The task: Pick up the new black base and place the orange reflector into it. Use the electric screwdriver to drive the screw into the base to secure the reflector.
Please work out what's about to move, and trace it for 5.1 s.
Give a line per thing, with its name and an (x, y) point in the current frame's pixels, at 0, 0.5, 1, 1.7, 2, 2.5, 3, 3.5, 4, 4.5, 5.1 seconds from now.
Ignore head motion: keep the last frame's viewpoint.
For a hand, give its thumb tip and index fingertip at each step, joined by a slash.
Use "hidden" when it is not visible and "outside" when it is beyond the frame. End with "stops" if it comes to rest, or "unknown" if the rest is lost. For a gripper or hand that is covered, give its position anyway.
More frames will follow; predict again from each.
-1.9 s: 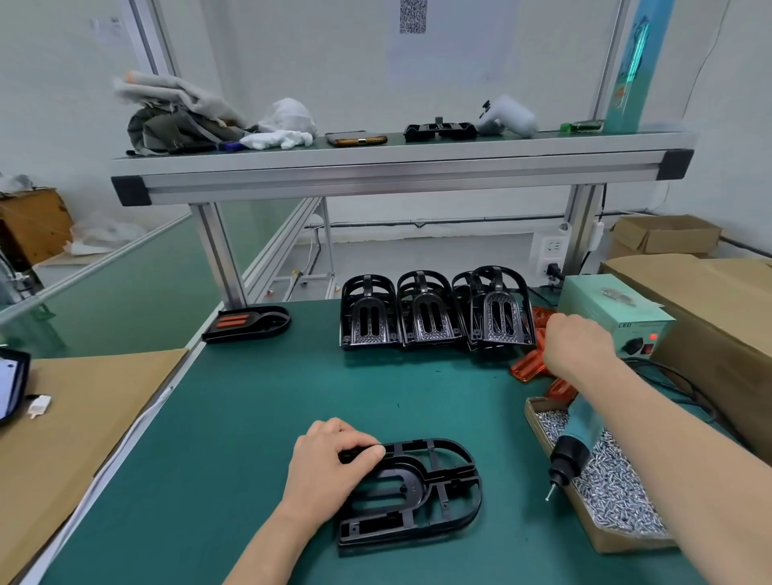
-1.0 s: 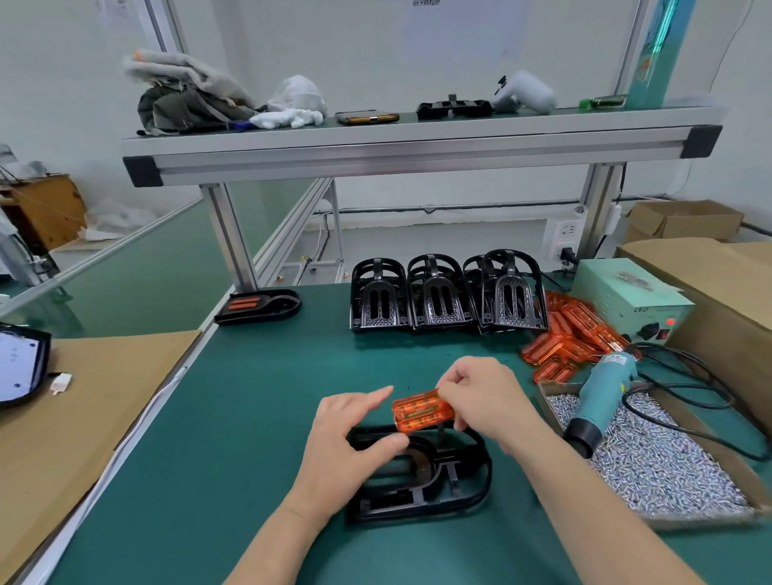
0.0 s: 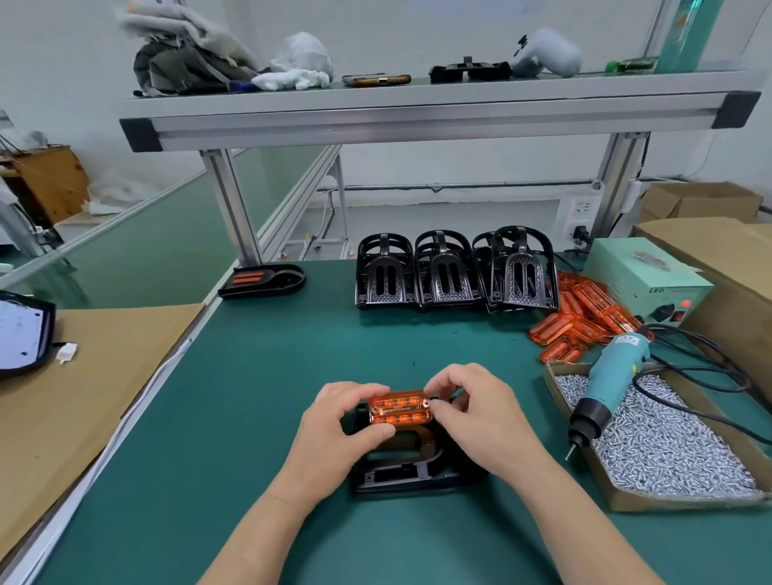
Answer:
black pedal base: (417, 458) (417, 458) (417, 458) (417, 458) (417, 458) (430, 448) (438, 448) stops
orange reflector: (401, 409) (402, 418) (391, 435) (393, 446) (406, 446) (405, 444) (408, 447) (390, 447) stops
small silver screw: hidden hidden hidden hidden hidden hidden hidden hidden (516, 367) (489, 385) (487, 393)
left hand: (388, 428)/(390, 391) (341, 402)/(356, 388) (361, 423)/(367, 423) (369, 437)/(378, 440) (399, 442)/(404, 444) (397, 445)/(402, 445) (407, 425)/(414, 424) (483, 407)/(491, 412) (510, 402)/(519, 380) (491, 397)/(502, 387) (482, 397)/(486, 392)
right hand: (434, 402)/(427, 398) (426, 412)/(426, 414) (416, 423)/(417, 426) (419, 425)/(412, 426) (418, 425)/(412, 420) (613, 388)/(614, 401) (608, 436)/(612, 443) (635, 394)/(628, 397) (516, 365)/(529, 392) (487, 374)/(505, 404) (600, 344)/(601, 376)

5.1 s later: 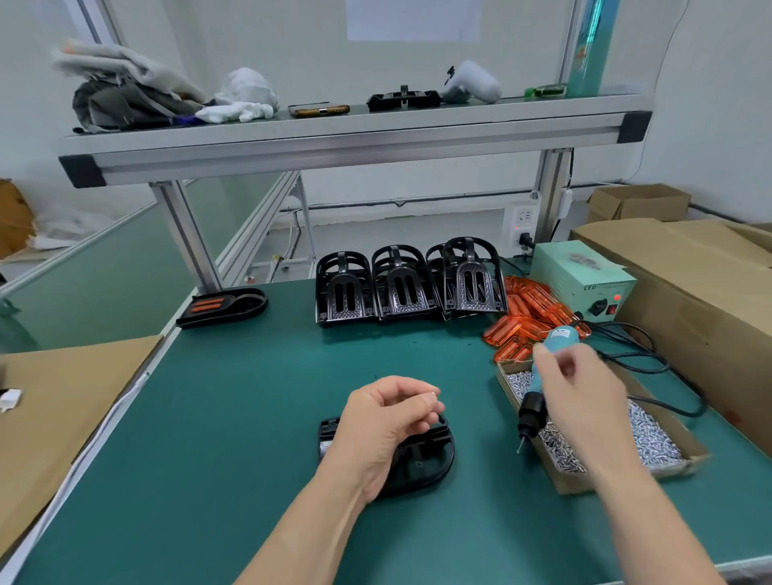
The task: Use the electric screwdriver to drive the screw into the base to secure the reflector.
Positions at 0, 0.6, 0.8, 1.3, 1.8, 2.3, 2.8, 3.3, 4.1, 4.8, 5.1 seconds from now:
black pedal base: (398, 456) (398, 456) (398, 456) (398, 456) (398, 456) (398, 456) (398, 456) (398, 456) (375, 454) stops
teal electric screwdriver: (545, 374) (562, 358) (554, 337) (505, 315) (495, 316) (495, 304) (485, 304) (465, 300) (423, 323) stops
small silver screw: (438, 397) (423, 408) (411, 407) (398, 410) (396, 412) (402, 405) (391, 410) (383, 414) hidden hidden hidden
left hand: (434, 401)/(436, 396) (413, 411)/(417, 411) (401, 408)/(407, 409) (390, 423)/(397, 419) (388, 420)/(394, 416) (391, 414)/(402, 411) (384, 416)/(394, 411) (383, 445)/(364, 387) (390, 482)/(361, 409) (392, 484)/(363, 410) (394, 486)/(366, 413)
right hand: (537, 342)/(542, 371) (539, 333)/(545, 344) (557, 293)/(533, 304) (472, 286)/(488, 301) (464, 290)/(479, 301) (463, 279)/(475, 291) (453, 286)/(466, 297) (428, 287)/(441, 295) (388, 319)/(399, 330) (380, 330)/(393, 347) (383, 330)/(395, 344)

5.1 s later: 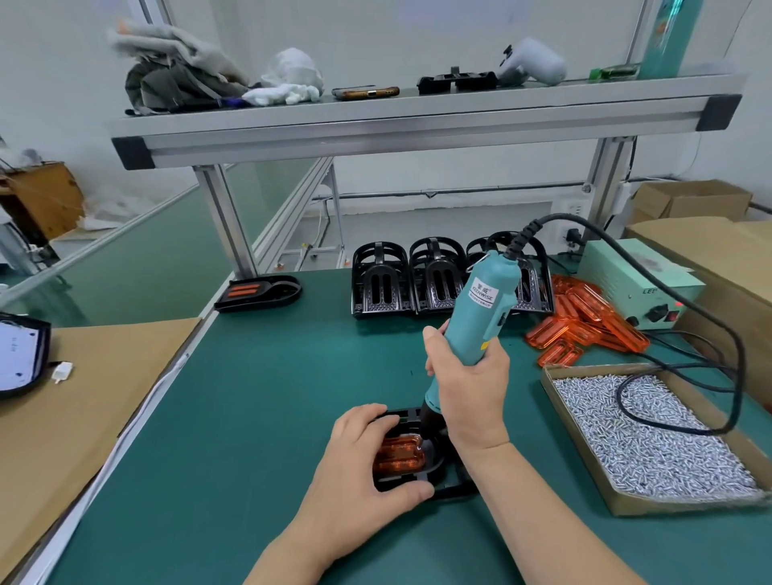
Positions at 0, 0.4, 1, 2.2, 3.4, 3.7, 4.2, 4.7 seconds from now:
black pedal base: (419, 457) (426, 453) (426, 453) (435, 449) (427, 455) stops
teal electric screwdriver: (474, 326) (550, 288) (596, 359) (587, 369) (587, 369) (587, 369) (581, 368) (618, 356)
left hand: (433, 489)/(403, 410) (432, 489)/(403, 411) (432, 492)/(404, 412) (424, 458)/(409, 415) (428, 413)/(430, 423) (385, 421)/(387, 436) (372, 434)/(378, 434) (385, 418)/(391, 425)
right hand: (427, 326)/(440, 341) (532, 249)/(532, 264) (602, 329)/(592, 346) (608, 381)/(604, 393) (437, 400)/(437, 418) (581, 354)/(601, 362) (564, 343)/(601, 358) (599, 311)/(591, 324)

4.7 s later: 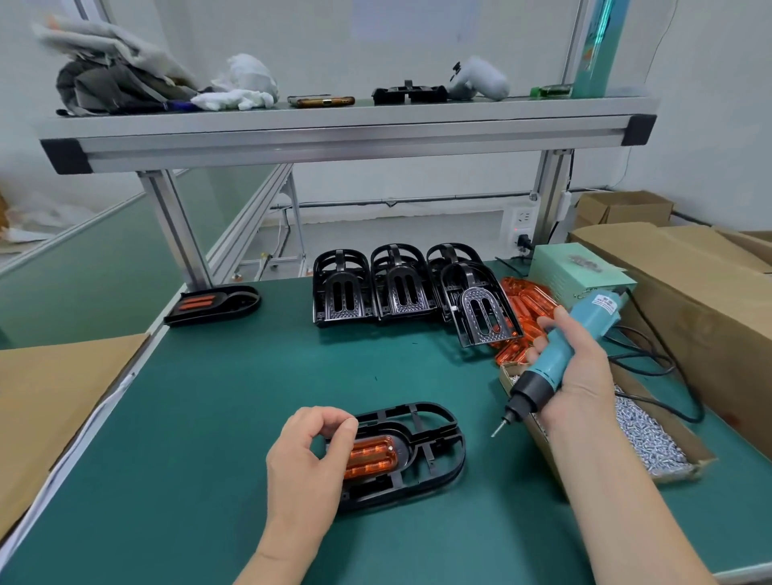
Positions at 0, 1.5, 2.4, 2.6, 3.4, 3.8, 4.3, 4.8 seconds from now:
teal electric screwdriver: (566, 350) (495, 334) (482, 338) (473, 330) (394, 330) (379, 328) (380, 331) (367, 333)
left hand: (351, 425)/(356, 431) (376, 420)/(379, 418) (367, 425)/(371, 426) (361, 427)/(364, 432) (381, 498)/(297, 385) stops
right hand: (548, 309)/(542, 321) (467, 297)/(478, 307) (458, 300)/(471, 310) (444, 298)/(458, 311) (351, 321)/(365, 333) (337, 326)/(351, 339) (338, 328)/(350, 336) (325, 336)/(343, 349)

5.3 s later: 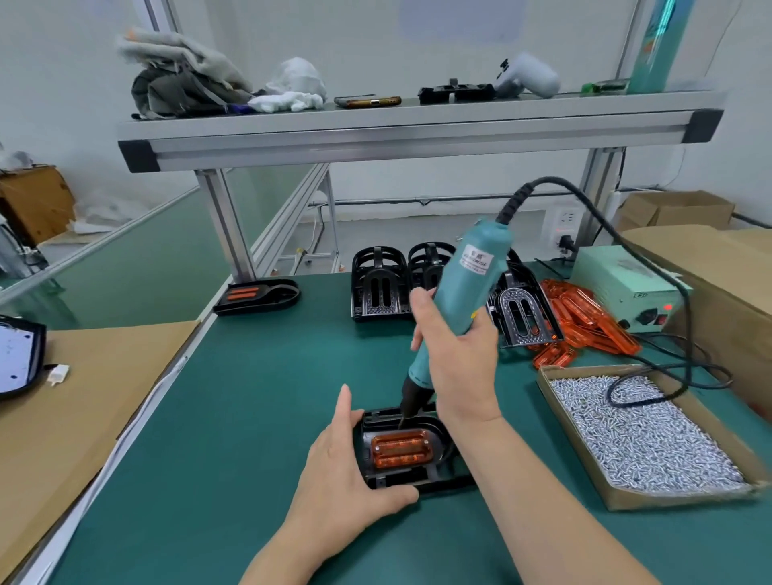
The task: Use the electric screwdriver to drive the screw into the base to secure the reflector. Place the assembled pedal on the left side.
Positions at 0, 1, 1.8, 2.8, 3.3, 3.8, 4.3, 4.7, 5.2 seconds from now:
black pedal base: (422, 451) (431, 446) (417, 427) (336, 348) (275, 312) (253, 298) stops
orange reflector: (402, 449) (402, 449) (388, 428) (314, 344) (255, 312) (234, 297) stops
teal electric screwdriver: (458, 308) (601, 370) stops
left hand: (418, 490)/(341, 377) (419, 492)/(342, 376) (397, 441)/(343, 367) (328, 376)/(334, 394) (270, 342)/(271, 346) (247, 318)/(242, 312) (243, 301)/(247, 311) (251, 302)/(258, 322) (361, 302)/(354, 309)
right hand: (413, 290)/(426, 301) (590, 351)/(598, 362) (498, 435)/(448, 411) (386, 367)/(380, 377) (371, 364)/(373, 347) (370, 371)/(363, 356) (369, 372)/(363, 357) (371, 370)/(367, 354) (388, 366)/(384, 344)

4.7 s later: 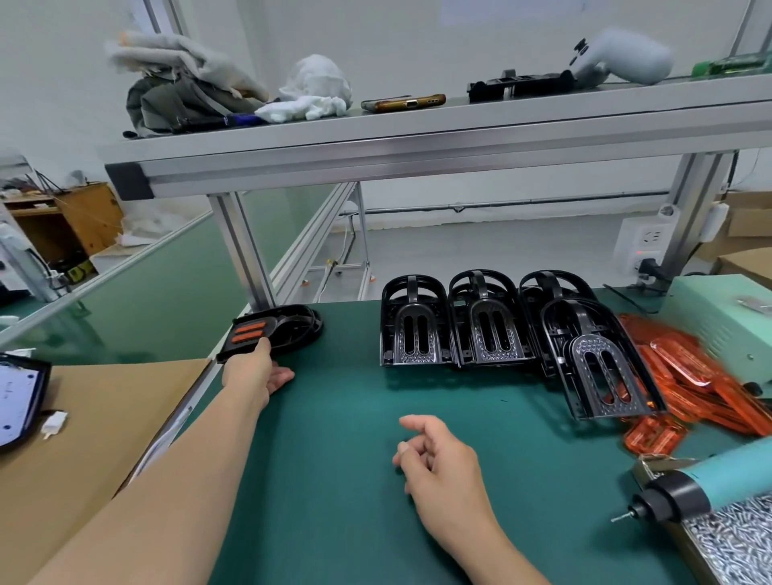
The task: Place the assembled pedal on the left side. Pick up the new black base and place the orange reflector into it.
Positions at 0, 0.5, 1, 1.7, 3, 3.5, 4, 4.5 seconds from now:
black pedal base: (415, 321) (416, 321) (410, 327) (413, 450) (461, 584) (463, 577) outside outside
left hand: (265, 339)/(273, 361) (391, 346)/(383, 354) (362, 362)/(369, 363) (341, 446)/(346, 441) outside outside outside outside
right hand: (403, 444)/(397, 423) (424, 439)/(419, 410) (427, 425)/(426, 407) (482, 368)/(483, 356) outside (699, 403)/(658, 410) (681, 437)/(663, 442) (690, 449)/(669, 448)

